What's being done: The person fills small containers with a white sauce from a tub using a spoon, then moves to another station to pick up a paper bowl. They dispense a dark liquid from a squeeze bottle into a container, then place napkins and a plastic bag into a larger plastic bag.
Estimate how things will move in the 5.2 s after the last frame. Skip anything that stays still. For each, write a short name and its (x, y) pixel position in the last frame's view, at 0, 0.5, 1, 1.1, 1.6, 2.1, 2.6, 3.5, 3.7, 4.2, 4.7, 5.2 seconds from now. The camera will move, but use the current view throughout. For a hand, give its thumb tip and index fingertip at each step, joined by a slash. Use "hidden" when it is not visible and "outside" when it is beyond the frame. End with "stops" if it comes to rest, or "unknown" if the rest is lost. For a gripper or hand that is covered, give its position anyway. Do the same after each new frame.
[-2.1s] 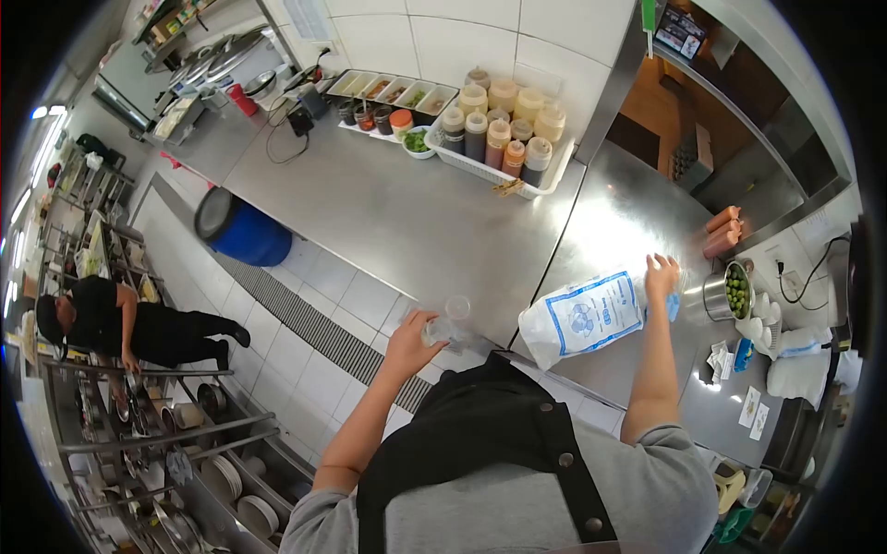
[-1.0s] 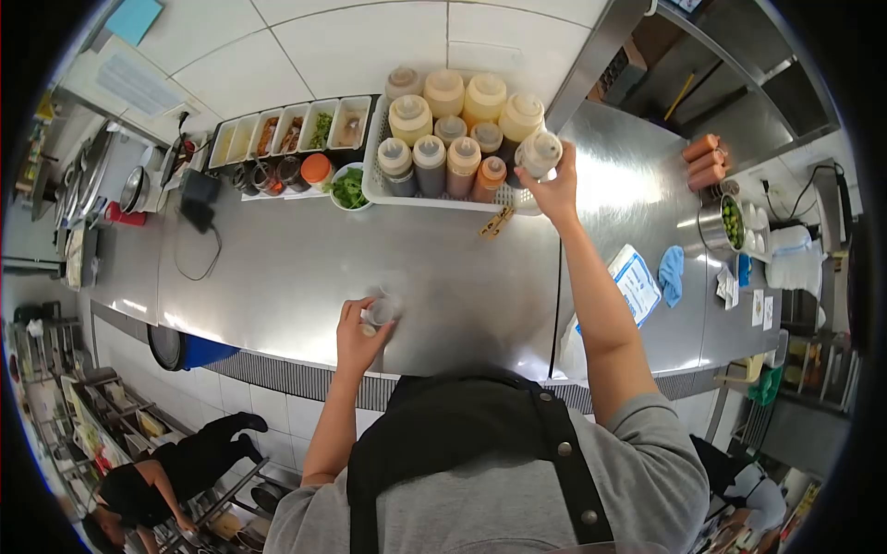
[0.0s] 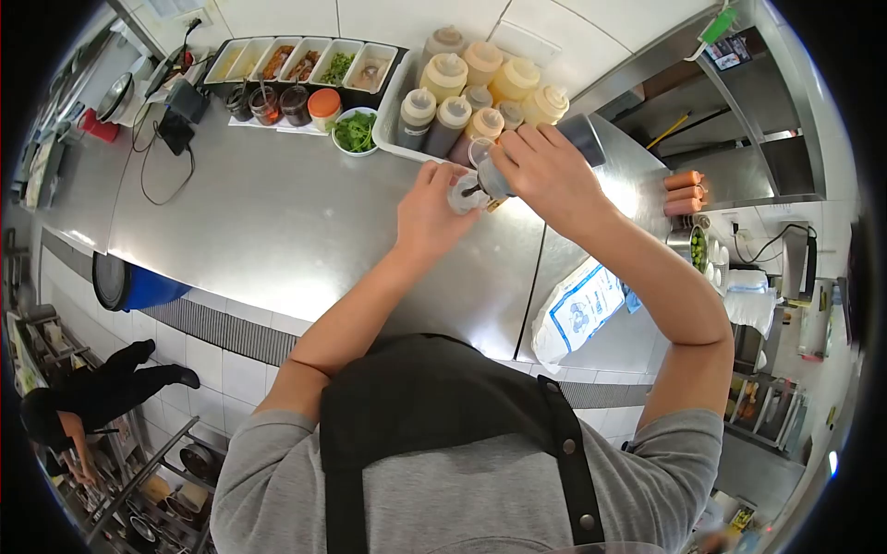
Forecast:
small clear sauce cup with hinged lid: (466, 195) (472, 198) (446, 213) (437, 227) (441, 251) (443, 255) (441, 250) (540, 293) (666, 303) (665, 317) stops
squeeze bottle of dark sauce: (541, 157) (556, 161) (577, 151) (559, 153) (526, 149) stops
blue cleaning cloth: (633, 301) (633, 301) (633, 301) (633, 301) (633, 301) (633, 301) (633, 301) (633, 301) (633, 301) (633, 301) (633, 301) (643, 276)
left hand: (475, 209)/(464, 175) (482, 212)/(469, 178) (453, 227)/(447, 195) (441, 239)/(438, 210) (438, 263)/(446, 241) (442, 268)/(441, 244) (442, 254)/(433, 245) (554, 267)/(530, 240) (704, 434)/(746, 320) (757, 466)/(803, 402) (756, 421)/(783, 374) (640, 291)/(639, 277)
right hand: (525, 169)/(516, 162) (539, 173)/(530, 164) (560, 157)/(587, 138) (547, 157)/(573, 142) (513, 225)/(534, 215) (452, 271)/(449, 241) (448, 266)/(441, 242) (547, 305)/(555, 280) (658, 306)/(672, 297) (657, 325)/(681, 321) (667, 334)/(672, 328) (754, 302)/(756, 303)

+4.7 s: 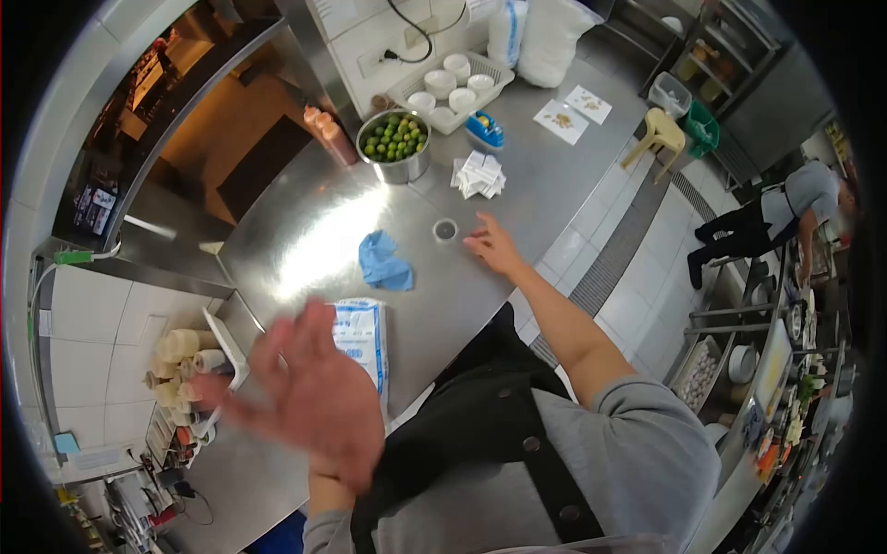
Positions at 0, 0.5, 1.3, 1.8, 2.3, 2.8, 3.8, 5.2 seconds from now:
small clear sauce cup with hinged lid: (445, 230) (445, 230) (445, 230) (445, 230) (445, 230) (442, 239) hidden (443, 209)
blue cleaning cloth: (384, 262) (381, 246) (381, 235) stops
small clear plastic bag: hidden hidden hidden (396, 201) (345, 244) (359, 249) (436, 203) (436, 166)
left hand: (376, 435)/(211, 346) (393, 260)/(375, 257) (430, 267)/(422, 264) (378, 190)/(328, 154) (317, 276)/(322, 263) (361, 287)/(350, 258) (483, 232)/(461, 191) (424, 210)/(423, 191)
right hand: (468, 239)/(477, 216) (514, 38)/(520, 31) outside (473, 239)/(470, 232) (458, 254)/(419, 218) (457, 243)/(432, 233) (439, 215)/(430, 210) (431, 178)/(418, 166)

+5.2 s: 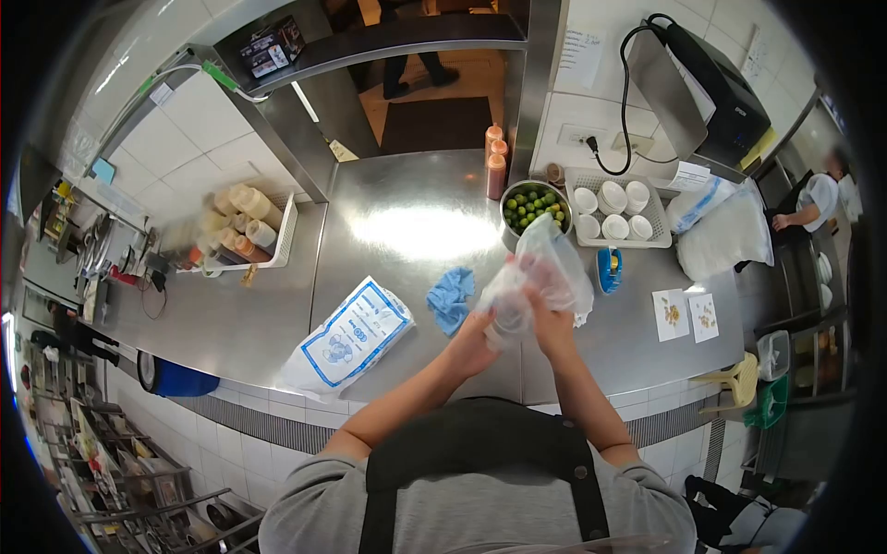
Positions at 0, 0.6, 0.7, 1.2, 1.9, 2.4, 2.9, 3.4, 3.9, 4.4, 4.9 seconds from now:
small clear sauce cup with hinged lid: (509, 317) (491, 331) (489, 333) (476, 344) hidden hidden (514, 319) (493, 311) hidden hidden hidden
small clear plastic bag: (534, 284) (512, 300) (504, 299) (488, 331) (499, 305) (488, 319) (514, 311) (495, 305) (514, 281) (498, 280) (489, 280)
left hand: (492, 309)/(510, 288) (519, 334)/(516, 337) (507, 337)/(504, 331) (485, 322)/(488, 333) (488, 312)/(492, 319) (471, 320)/(468, 315) (491, 301)/(492, 297) (489, 296)/(492, 287) (509, 302)/(511, 278) (494, 283)/(492, 273) (478, 281)/(478, 275)
right hand: (519, 293)/(521, 272) (549, 311)/(535, 285) (511, 349)/(501, 317) (518, 327)/(522, 320) (508, 305)/(508, 291) (510, 319)/(509, 324) (507, 304)/(499, 299) (502, 297)/(505, 297) (515, 277)/(520, 274) (501, 288)/(502, 273) (489, 282)/(484, 269)

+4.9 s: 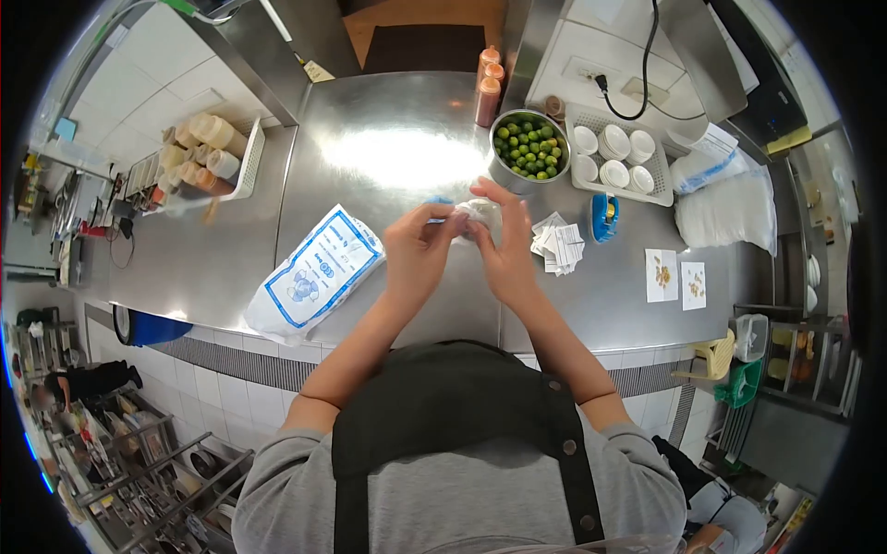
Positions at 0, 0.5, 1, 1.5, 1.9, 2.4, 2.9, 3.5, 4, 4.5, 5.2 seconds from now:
blue cleaning cloth: (439, 211) (439, 211) (439, 211) (422, 235) (428, 261) stops
small clear plastic bag: (475, 220) (468, 238) (497, 212) (506, 231) stops
white plastic bag with blue print: (316, 274) (316, 274) (313, 276) (321, 275) (327, 266) (347, 278) (337, 277) (331, 275) (334, 275) (356, 238) (279, 266)
large clear packet of white napkins: hidden hidden hidden hidden hidden hidden hidden hidden hidden (232, 266) (305, 289)
left hand: (461, 218)/(461, 211) (414, 212)/(416, 214) (244, 305)/(241, 305) (281, 294)/(290, 286) (295, 274)/(305, 267) (309, 273)/(318, 268) (311, 264)/(318, 260) (304, 272)/(311, 268) (300, 284)/(304, 276) (200, 261)/(203, 280) (286, 251)/(275, 275)
right hand: (474, 221)/(469, 205) (482, 239)/(484, 249) (493, 218)/(500, 200) (420, 244)/(426, 231) (368, 246)/(384, 218) (368, 254)/(383, 244) (350, 275)/(369, 245) (363, 262)/(376, 248) (404, 229)/(408, 233) (400, 221)/(411, 209) (305, 255)/(311, 226)

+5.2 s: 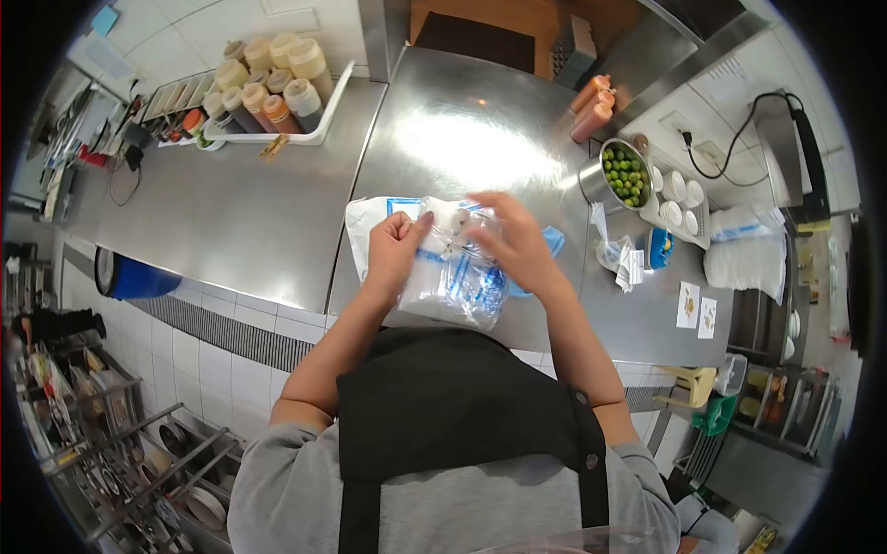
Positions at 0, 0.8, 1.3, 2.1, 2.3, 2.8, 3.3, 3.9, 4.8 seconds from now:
white plastic bag with blue print: (388, 224) (388, 224) (388, 224) (388, 224) (388, 224) (388, 224) (463, 225) (464, 214) (415, 156)
large clear packet of white napkins: (452, 266) (458, 304) (467, 307) (317, 238) (265, 243) (329, 270) (383, 287) (395, 298) (418, 266)
small napkin packet with blue stripe: hidden hidden hidden (609, 285) (591, 314) (579, 307) stops
left hand: (428, 216)/(404, 241) (454, 232)/(453, 235) (450, 249)/(474, 257) (288, 229)/(288, 220) (248, 237)/(248, 234) (324, 255)/(328, 245) (373, 282)/(387, 269) (392, 279)/(407, 246) (393, 246)/(399, 226)
right hand: (473, 227)/(478, 195) (462, 246)/(460, 240) (457, 275)/(469, 262) (642, 278)/(645, 269) (622, 307)/(626, 302) (465, 261)/(478, 226) (415, 257)/(415, 238) (422, 272)/(403, 249) (457, 261)/(462, 251)

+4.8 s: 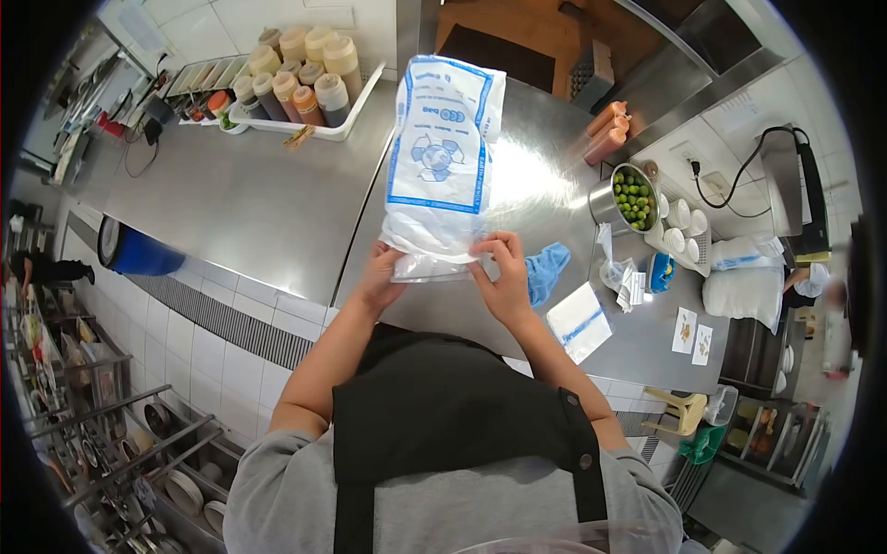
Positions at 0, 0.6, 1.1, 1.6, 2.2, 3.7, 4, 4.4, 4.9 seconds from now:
white plastic bag with blue print: (442, 159) (433, 178) (456, 231) (500, 203) (539, 417) (298, 394) (302, 317) (311, 271) (317, 274)
large clear packet of white napkins: (432, 266) (415, 257) hidden hidden hidden hidden hidden hidden hidden
left hand: (410, 244)/(417, 226) (384, 218)/(400, 210) (395, 232)/(388, 242) (405, 194)/(400, 159) (468, 409)/(466, 427) (284, 423)/(282, 422) (336, 485)/(340, 488) (347, 473)/(353, 474) (312, 457)/(320, 459)
right hand: (471, 264)/(476, 255) (458, 265)/(465, 262) (464, 263)/(460, 260) (578, 199)/(583, 203) (476, 372)/(473, 316) (303, 379)/(308, 372) (312, 306)/(315, 308) (323, 271)/(322, 273) (332, 295)/(339, 286)

